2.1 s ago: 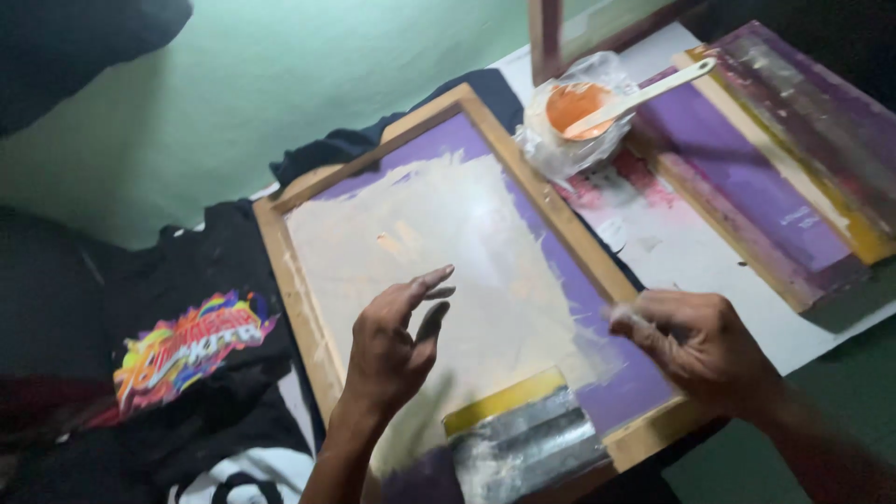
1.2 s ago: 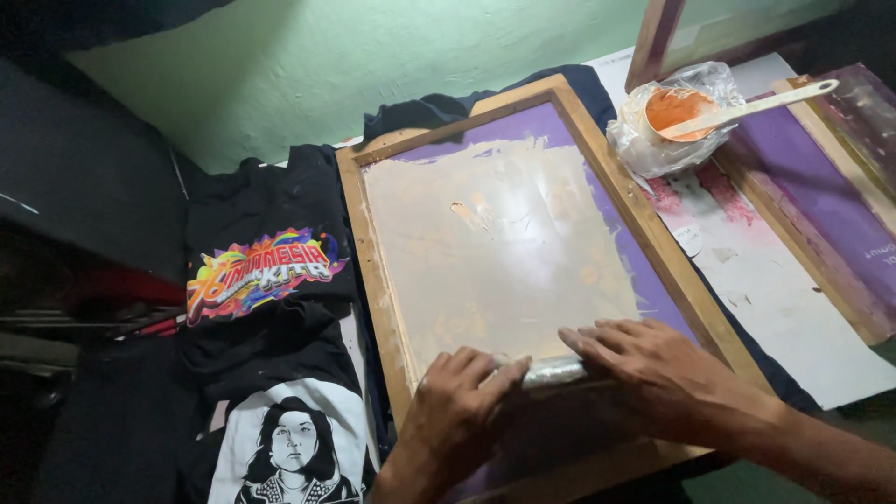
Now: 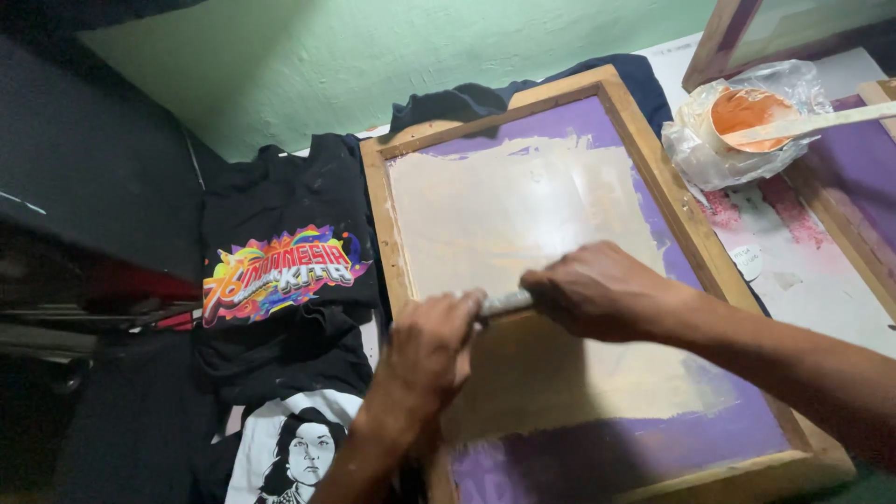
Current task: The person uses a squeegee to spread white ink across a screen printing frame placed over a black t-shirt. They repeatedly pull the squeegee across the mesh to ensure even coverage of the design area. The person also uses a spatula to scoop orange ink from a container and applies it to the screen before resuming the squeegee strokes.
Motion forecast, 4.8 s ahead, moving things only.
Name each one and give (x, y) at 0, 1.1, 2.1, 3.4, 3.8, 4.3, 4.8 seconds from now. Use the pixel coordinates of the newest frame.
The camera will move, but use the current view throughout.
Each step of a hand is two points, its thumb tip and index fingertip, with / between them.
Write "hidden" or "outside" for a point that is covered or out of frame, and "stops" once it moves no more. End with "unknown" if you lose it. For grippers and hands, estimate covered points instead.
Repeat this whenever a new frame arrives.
metal squeegee with yellow blade: (507, 308) (503, 197) (449, 193) (439, 243) (521, 370) (538, 181) (614, 351)
left hand: (471, 325)/(480, 296) (474, 226)/(477, 209) (429, 218)/(435, 189) (416, 274)/(416, 243) (492, 395)/(494, 361) (511, 198)/(518, 176) (582, 370)/(588, 350)
right hand: (544, 292)/(539, 294) (544, 203)/(527, 191) (492, 195)/(480, 188) (488, 258)/(466, 236) (575, 353)/(549, 347) (577, 188)/(562, 175) (648, 366)/(624, 337)

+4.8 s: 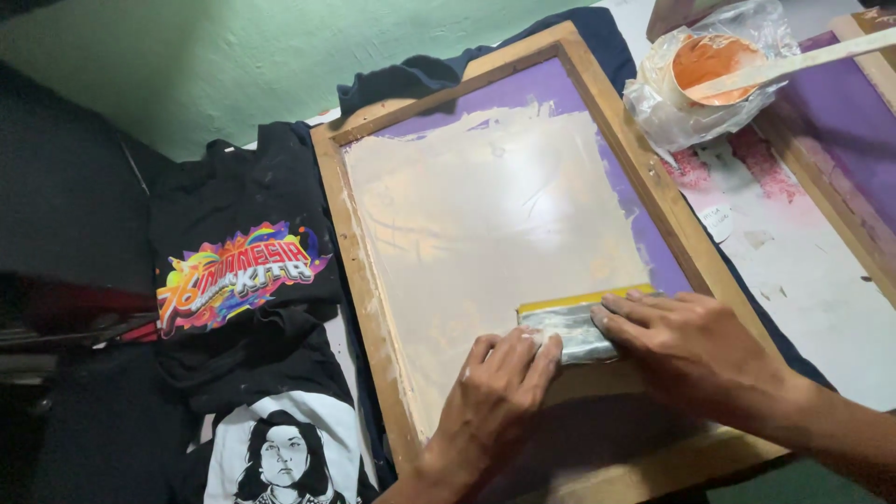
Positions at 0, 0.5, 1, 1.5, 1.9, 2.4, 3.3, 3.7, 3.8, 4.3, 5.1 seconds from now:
metal squeegee with yellow blade: (584, 330) (411, 181) (500, 318) (390, 184) (396, 237) (479, 366) (536, 264) (456, 318) (447, 321) (494, 315) (512, 314)
left hand: (549, 353)/(554, 333) (394, 203)/(393, 170) (461, 356)/(467, 325) (370, 213)/(364, 176) (381, 265)/(372, 231) (457, 406)/(454, 369) (550, 374)/(503, 324) (367, 253)/(353, 231) (360, 257)/(352, 235) (358, 269)/(352, 246) (416, 253)/(408, 224)
right hand: (620, 342)/(595, 315) (459, 169)/(440, 164) (548, 326)/(511, 308) (437, 174)/(421, 174) (458, 228)/(427, 215) (542, 352)/(513, 350) (553, 257)/(559, 240) (451, 316)/(474, 282) (441, 322)/(467, 288) (490, 315)/(517, 268) (512, 313)/(536, 273)

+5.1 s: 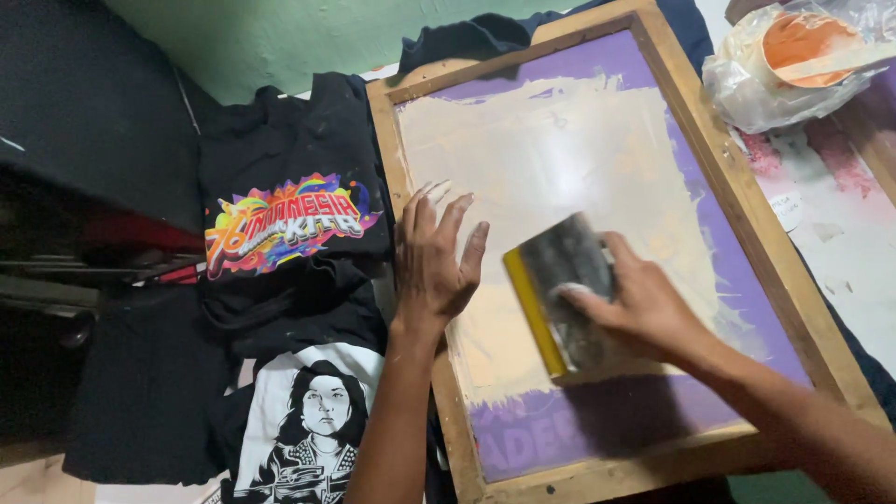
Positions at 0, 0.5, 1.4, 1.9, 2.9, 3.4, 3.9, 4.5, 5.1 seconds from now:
metal squeegee with yellow blade: (563, 295) (550, 311) (496, 334) (614, 298) (471, 264) (639, 225) (704, 211) (567, 207) (626, 246)
left hand: (479, 224)/(470, 195) (456, 233)/(451, 218) (418, 214)/(427, 183) (426, 220)/(429, 186) (410, 183)/(417, 155) (428, 197)/(432, 166) (484, 251)/(494, 215) (494, 316)/(484, 308) (471, 240)/(472, 208)
right hand: (564, 294)/(589, 256) (553, 313)/(567, 266) (496, 337)/(524, 291) (607, 304)/(647, 260) (466, 271)/(491, 227) (630, 225)/(665, 188) (704, 207)/(746, 167) (567, 205)/(592, 175) (624, 246)/(656, 197)

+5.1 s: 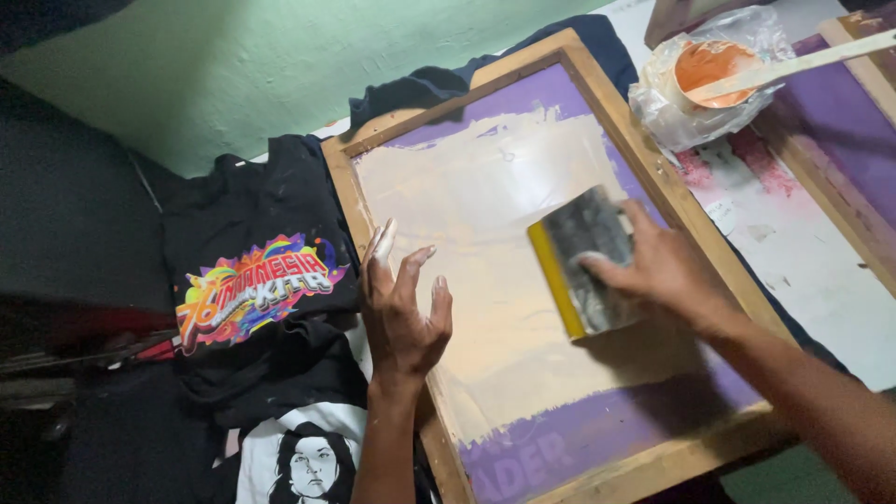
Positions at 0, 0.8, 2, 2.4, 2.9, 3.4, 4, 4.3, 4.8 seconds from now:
metal squeegee with yellow blade: (587, 263) (525, 273) (448, 243) (622, 181) (410, 219) (614, 169) (600, 223) (591, 245) (609, 273)
left hand: (437, 278)/(433, 248) (403, 263)/(408, 236) (400, 278)/(386, 238) (402, 279)/(386, 232) (410, 277)/(394, 232) (458, 310)/(438, 276) (478, 372)/(462, 330) (469, 369)/(458, 335) (473, 374)/(472, 340)
right hand: (584, 264)/(608, 213) (525, 280)/(545, 225) (448, 248)/(467, 201) (610, 190)/(646, 137) (411, 229)/(430, 183) (603, 169)/(646, 133) (596, 227)/(620, 180) (580, 250)/(613, 198) (605, 282)/(628, 228)

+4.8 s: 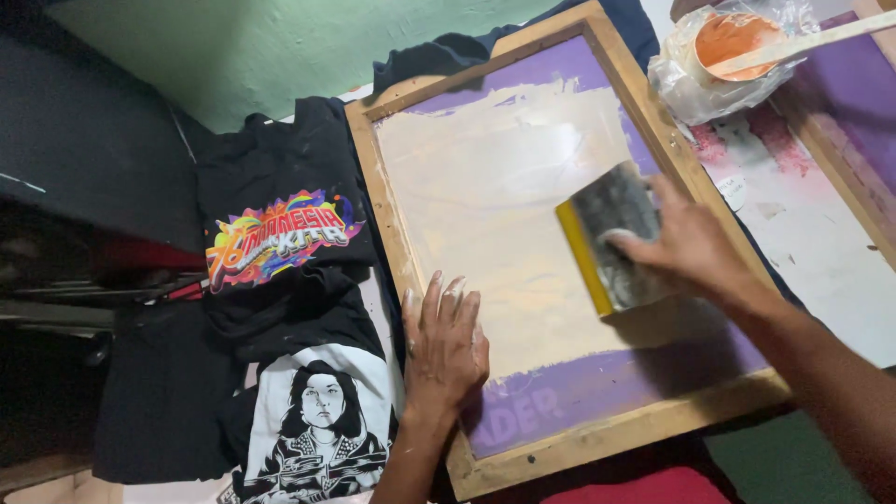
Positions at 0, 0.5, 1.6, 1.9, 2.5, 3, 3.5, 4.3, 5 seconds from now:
metal squeegee with yellow blade: (615, 239) (548, 202) (444, 155) (486, 136) (605, 136) (554, 146) (481, 124) (530, 105) (604, 255)
left hand: (476, 325)/(476, 294) (471, 288)/(465, 249) (464, 294)/(457, 261) (468, 290)/(459, 251) (473, 283)/(460, 245) (475, 252)/(461, 211) (471, 183)/(449, 121) (510, 122)/(520, 99) (579, 293)/(599, 273)
right hand: (609, 246)/(637, 196) (548, 199)/(575, 151) (437, 158)/(463, 117) (479, 141)/(505, 102) (606, 118)/(613, 49) (586, 150)/(545, 117) (494, 146)/(501, 119) (565, 76)/(559, 67) (637, 273)/(620, 252)

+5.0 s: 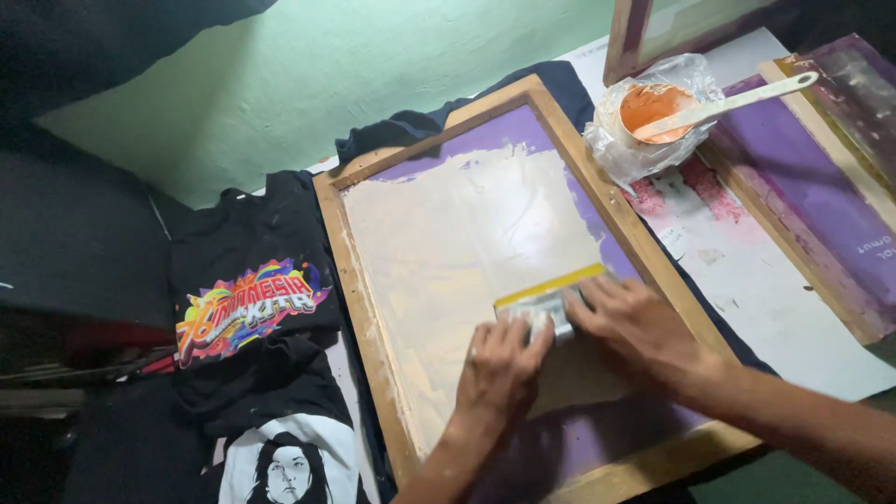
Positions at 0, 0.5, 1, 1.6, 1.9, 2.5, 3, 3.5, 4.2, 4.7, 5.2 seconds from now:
metal squeegee with yellow blade: (554, 304) (494, 228) (467, 259) (439, 253) (386, 213) (480, 376) (376, 206) (389, 256) (463, 338) (477, 193) (501, 246)
left hand: (531, 343)/(548, 322) (462, 245)/(476, 225) (445, 295)/(461, 259) (410, 277)/(425, 248) (367, 239)/(376, 210) (456, 412)/(464, 391) (355, 232)/(363, 201) (372, 281)/(380, 253) (430, 374)/(449, 325) (452, 237)/(464, 203) (468, 286)/(474, 252)
right hand: (588, 318)/(571, 299) (516, 232)/(517, 223) (502, 260)/(490, 253) (466, 251)/(467, 252) (414, 208)/(411, 206) (511, 389)/(489, 366) (407, 206)/(410, 206) (424, 252)/(423, 254) (501, 334)/(498, 330) (510, 213)/(482, 185) (537, 240)/(525, 235)

